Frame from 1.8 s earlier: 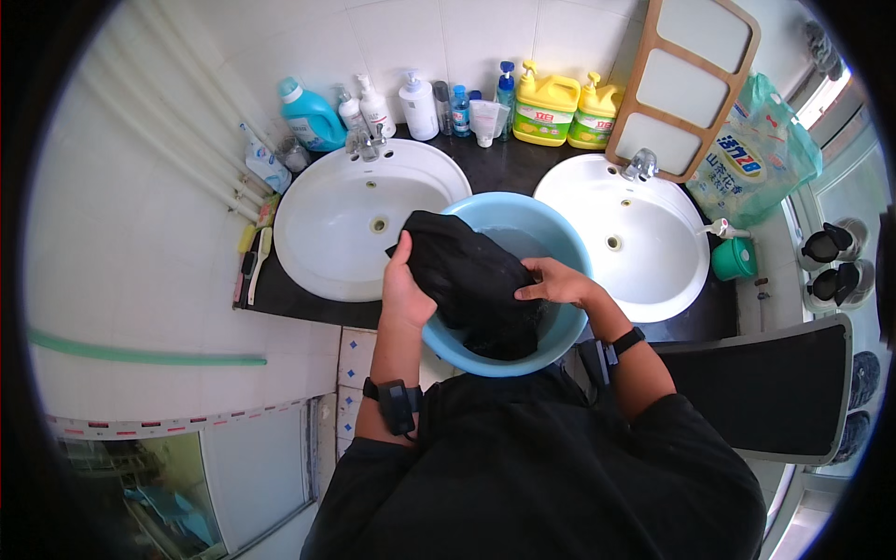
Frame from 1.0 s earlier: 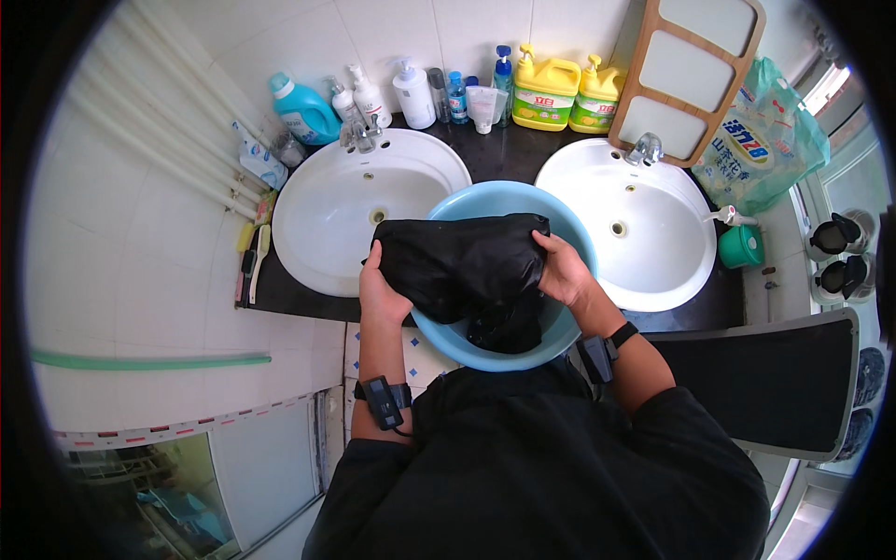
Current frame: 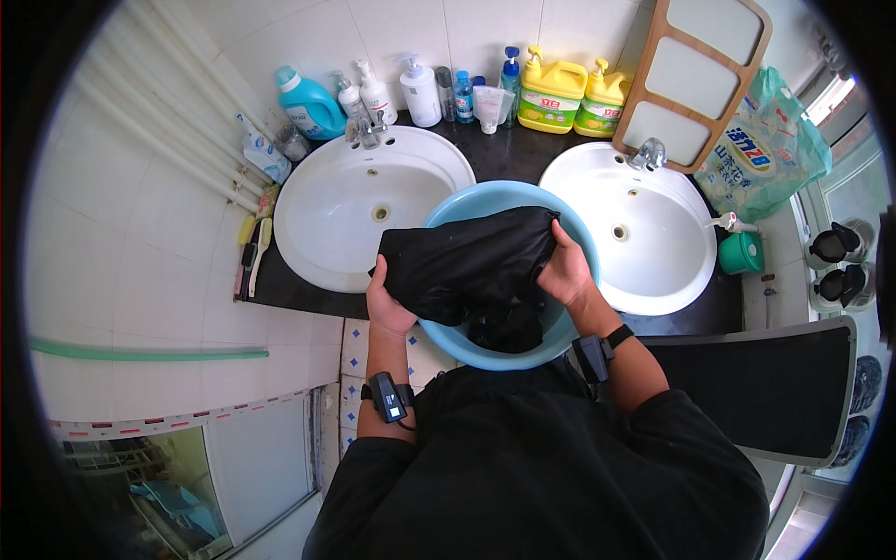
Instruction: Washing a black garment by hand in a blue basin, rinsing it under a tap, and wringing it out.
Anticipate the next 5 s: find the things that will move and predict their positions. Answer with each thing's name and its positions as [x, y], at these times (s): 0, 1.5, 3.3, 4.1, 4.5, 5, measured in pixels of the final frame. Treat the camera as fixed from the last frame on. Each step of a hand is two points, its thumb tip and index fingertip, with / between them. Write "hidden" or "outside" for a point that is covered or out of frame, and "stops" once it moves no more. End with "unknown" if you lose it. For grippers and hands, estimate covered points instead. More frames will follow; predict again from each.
right hand: [554, 219]/[520, 217] [565, 221]/[550, 223] [569, 223]/[554, 225] [565, 230]/[544, 233] [571, 224]/[543, 230] [536, 233]/[521, 238]

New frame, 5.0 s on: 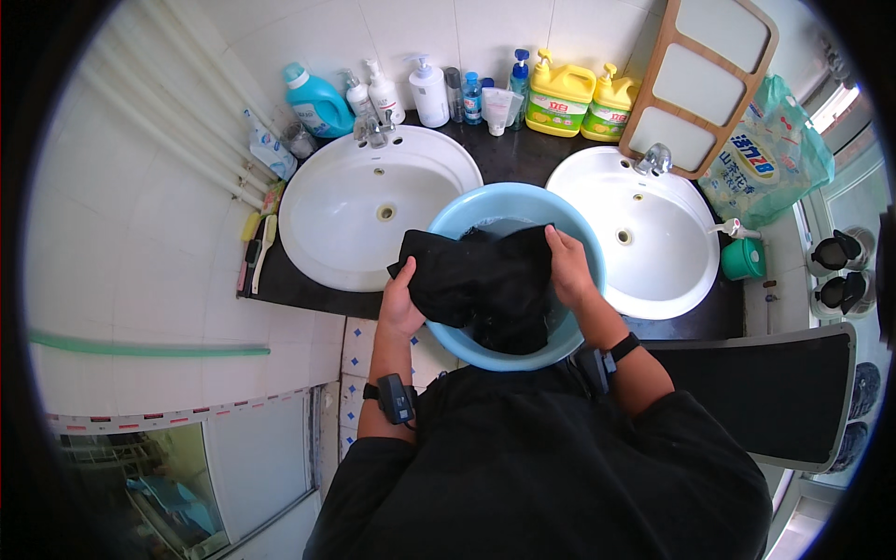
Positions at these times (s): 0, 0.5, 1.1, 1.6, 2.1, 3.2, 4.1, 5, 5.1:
black garment: [484, 281] [468, 273] [463, 287] [462, 279] [486, 264] [496, 331] [495, 278] [399, 185] [388, 204]
left hand: [411, 258]/[434, 250] [407, 255]/[423, 245] [413, 255]/[423, 242] [414, 259]/[427, 246] [426, 263]/[435, 244] [501, 249]/[485, 243] [507, 198]/[477, 182] [492, 43]/[471, 25] [439, 72]/[424, 60]
right hand: [543, 235]/[527, 240] [440, 285]/[427, 255] [437, 265]/[424, 242] [462, 249]/[454, 233] [528, 219]/[528, 210] [507, 273]/[512, 258] [510, 178]/[502, 162] [494, 261]/[495, 225] [503, 253]/[499, 229]

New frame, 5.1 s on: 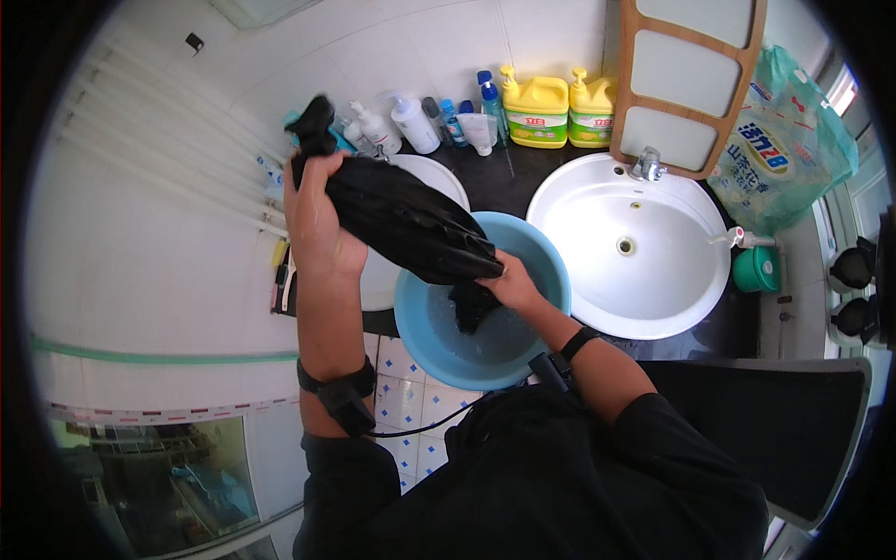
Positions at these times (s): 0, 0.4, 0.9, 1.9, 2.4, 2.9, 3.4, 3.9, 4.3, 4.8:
black garment: [406, 221] [483, 291] [497, 304] [526, 332] [517, 294] [517, 294] [517, 294] [607, 249] [597, 240] [602, 237]
light blue plastic basin: [483, 301] [483, 301] [483, 301] [483, 301] [483, 301] [489, 299] [555, 259] [622, 235] [632, 221] [623, 184]
left hand: [335, 164]/[329, 151] [441, 283]/[432, 277] [509, 325]/[472, 279] [488, 313]/[488, 307] [415, 291]/[404, 279] [410, 284]/[414, 291] [473, 255]/[467, 248] [563, 234]/[558, 232] [598, 233]/[596, 231] [635, 238]/[638, 238]
right hand: [474, 279]/[472, 255] [514, 264]/[503, 260] [475, 281]/[477, 253] [488, 278]/[491, 277] [513, 266]/[510, 252] [572, 254]/[576, 270] [629, 221]/[626, 237] [590, 246]/[610, 224] [574, 245]/[584, 222] [557, 219]/[566, 198]

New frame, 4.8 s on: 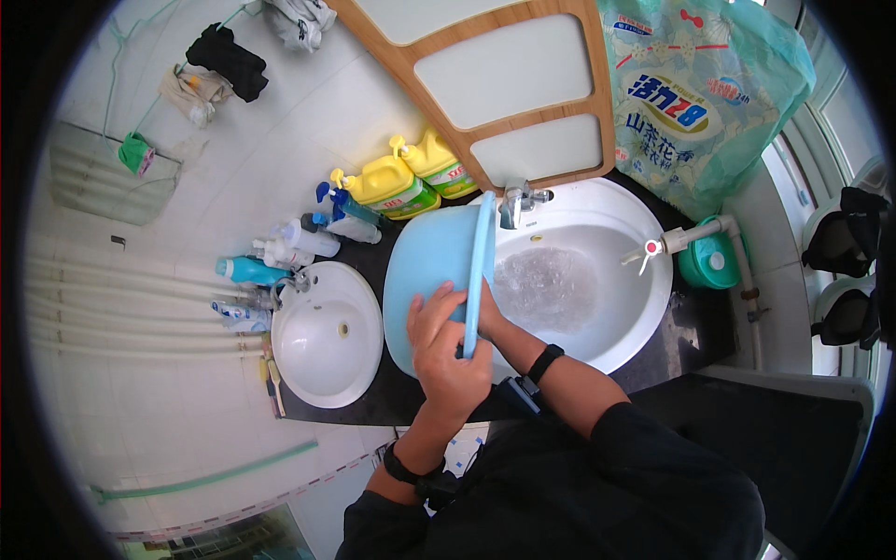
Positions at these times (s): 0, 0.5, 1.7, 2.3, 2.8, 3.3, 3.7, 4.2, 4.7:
black garment: [488, 307] [486, 307] [536, 317] [536, 317] [536, 317] [536, 317] [542, 304] [539, 295] [478, 280]
light blue plastic basin: [441, 287] [473, 297] [527, 306] stops
left hand: [478, 336]/[474, 342] [424, 318]/[416, 322] [445, 319]/[431, 297] [538, 235]/[540, 240] [529, 242]/[529, 252] [522, 248]/[520, 253] [532, 285]/[522, 275] [553, 287]/[541, 282] [526, 291]/[476, 247]
right hand: [449, 293]/[457, 264] [477, 293]/[476, 272] [539, 236]/[530, 237] [540, 243]/[529, 240] [499, 239]/[491, 254] [521, 230]/[515, 235] [542, 266]/[550, 244] [552, 274]/[557, 250] [535, 281]/[530, 239]

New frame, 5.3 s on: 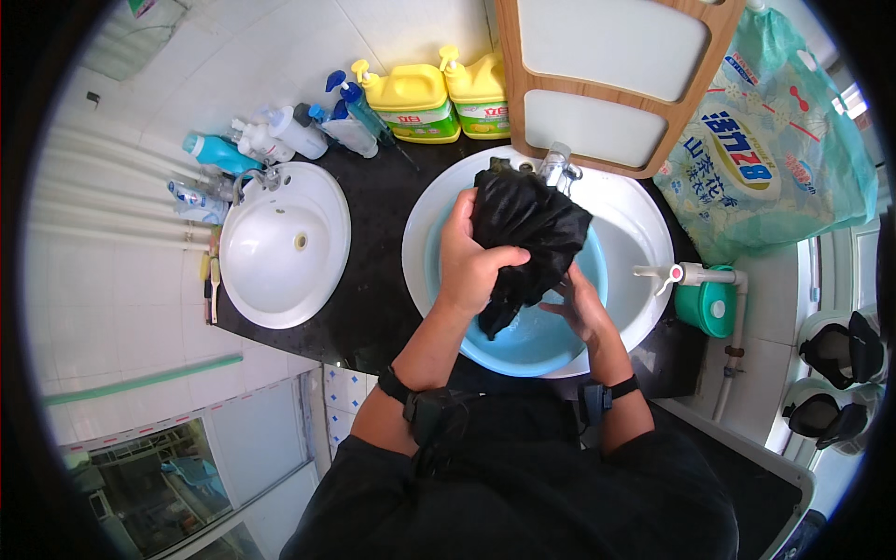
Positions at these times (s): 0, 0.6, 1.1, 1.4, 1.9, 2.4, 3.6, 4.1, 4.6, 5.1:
black garment: [525, 241] [503, 287] [483, 290] [488, 284] [502, 301] [506, 268] [533, 274] [535, 287] [535, 285] [524, 291]
light blue plastic basin: [515, 281] [515, 281] [516, 276] [512, 271] [468, 250] [507, 273] [518, 274] stops
left hand: [527, 255]/[507, 197] [482, 307]/[481, 275] [447, 273]/[429, 244] [464, 295]/[453, 248] [488, 317]/[501, 268] [458, 297]/[447, 248] [461, 285]/[449, 250] [465, 283]/[454, 245] stops
right hand: [570, 258]/[551, 257] [533, 260]/[517, 265] [481, 269]/[492, 259] [471, 269]/[465, 252] [448, 258]/[432, 261] [502, 271]/[502, 243] [508, 257]/[509, 242] [548, 278]/[546, 249] [520, 266]/[536, 235] [519, 261]/[528, 239]

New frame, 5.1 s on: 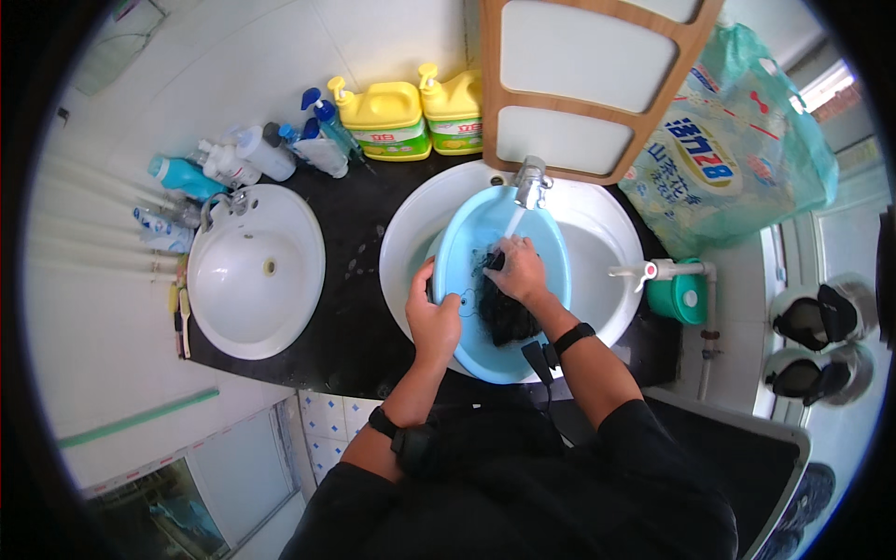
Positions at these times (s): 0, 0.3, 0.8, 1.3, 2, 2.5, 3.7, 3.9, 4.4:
black garment: [507, 301] [502, 295] [513, 308] [501, 309] [500, 279] [510, 288] [508, 296] [510, 301] [515, 295]
left hand: [449, 297]/[437, 261] [452, 293]/[441, 259] [453, 288]/[442, 256] [440, 299]/[432, 266] [441, 294]/[430, 264] [475, 290]/[468, 257] [469, 289]/[468, 283] [470, 286]/[472, 278] [476, 284]/[480, 278]
right hand: [492, 273]/[499, 250] [501, 301]/[512, 266] [513, 313]/[534, 282] [494, 317]/[510, 266] [503, 283]/[515, 260] [494, 292]/[508, 254] [511, 290]/[510, 266] [508, 309]/[510, 283] [510, 283]/[519, 256]

